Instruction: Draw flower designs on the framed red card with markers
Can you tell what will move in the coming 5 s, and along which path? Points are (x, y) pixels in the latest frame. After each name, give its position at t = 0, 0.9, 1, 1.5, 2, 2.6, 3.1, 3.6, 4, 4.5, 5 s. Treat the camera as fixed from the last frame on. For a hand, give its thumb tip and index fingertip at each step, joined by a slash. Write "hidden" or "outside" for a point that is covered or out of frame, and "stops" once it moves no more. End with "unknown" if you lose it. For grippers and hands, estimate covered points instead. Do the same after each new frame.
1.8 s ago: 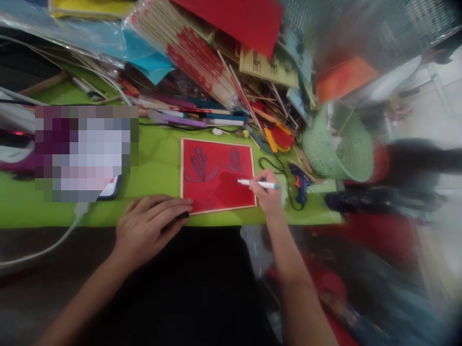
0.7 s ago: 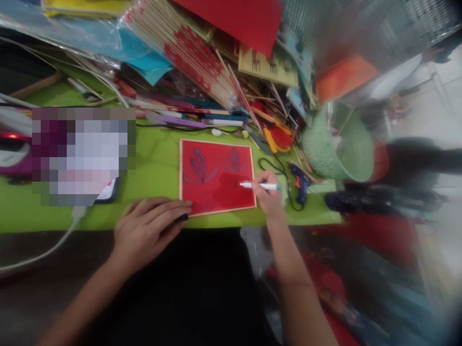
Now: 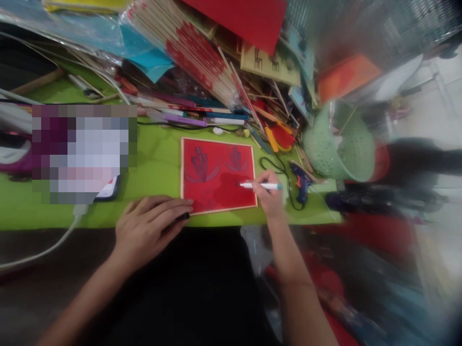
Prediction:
right hand: (252, 182)/(257, 186) (251, 184)/(255, 187) (251, 184)/(255, 187) (250, 186)/(254, 189) (249, 184)/(253, 188) (246, 185)/(249, 187) (249, 183)/(253, 187) (261, 178)/(264, 181) (257, 185)/(261, 188) (254, 185)/(258, 189) (253, 184)/(257, 189)

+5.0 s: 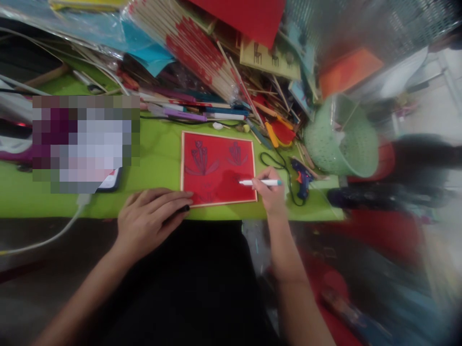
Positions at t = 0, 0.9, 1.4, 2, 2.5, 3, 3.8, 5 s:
white marker with teal end: (261, 183) (271, 186) (269, 185) (271, 186) (275, 183) (269, 184) (269, 190) (269, 191)
right hand: (253, 178)/(257, 183) (263, 183)/(267, 188) (260, 183)/(265, 188) (263, 183)/(268, 188) (270, 178)/(271, 181) (262, 182)/(262, 181) (260, 186)/(263, 190) (261, 187)/(263, 191)

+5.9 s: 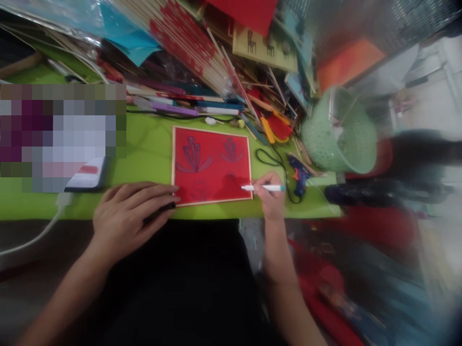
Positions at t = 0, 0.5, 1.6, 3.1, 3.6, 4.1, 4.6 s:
white marker with teal end: (263, 187) (263, 185) (264, 183) (263, 189) (262, 189) (256, 189) (247, 192)
right hand: (254, 184)/(258, 188) (253, 182)/(258, 186) (257, 178)/(261, 183) (255, 185)/(259, 190) (253, 185)/(256, 189) (246, 187)/(250, 190) (237, 194)/(240, 192)

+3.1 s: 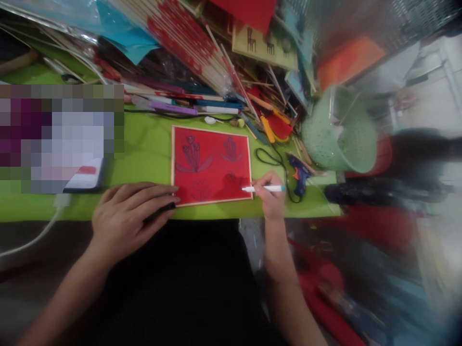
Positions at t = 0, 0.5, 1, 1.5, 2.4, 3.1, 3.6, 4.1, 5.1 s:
white marker with teal end: (263, 188) (263, 189) (256, 189) (247, 192) (259, 191) (264, 190) (266, 189) (279, 182) (282, 180)
black marker: (167, 207) (167, 207) (167, 207) (168, 207) (167, 207) (167, 206) (167, 206) (149, 181) (163, 162)
left hand: (169, 205)/(175, 197) (168, 204)/(176, 196) (167, 204)/(177, 198) (168, 205)/(177, 198) (170, 206)/(177, 198) (171, 206)/(178, 198) (171, 206)/(179, 197) (153, 186)/(170, 177) (171, 160)/(180, 163)
right hand: (255, 185)/(259, 190) (253, 185)/(256, 189) (246, 187)/(250, 190) (237, 194)/(240, 192) (249, 188)/(253, 191) (255, 186)/(257, 190) (261, 185)/(261, 189) (277, 177)/(275, 180) (283, 174)/(281, 177)

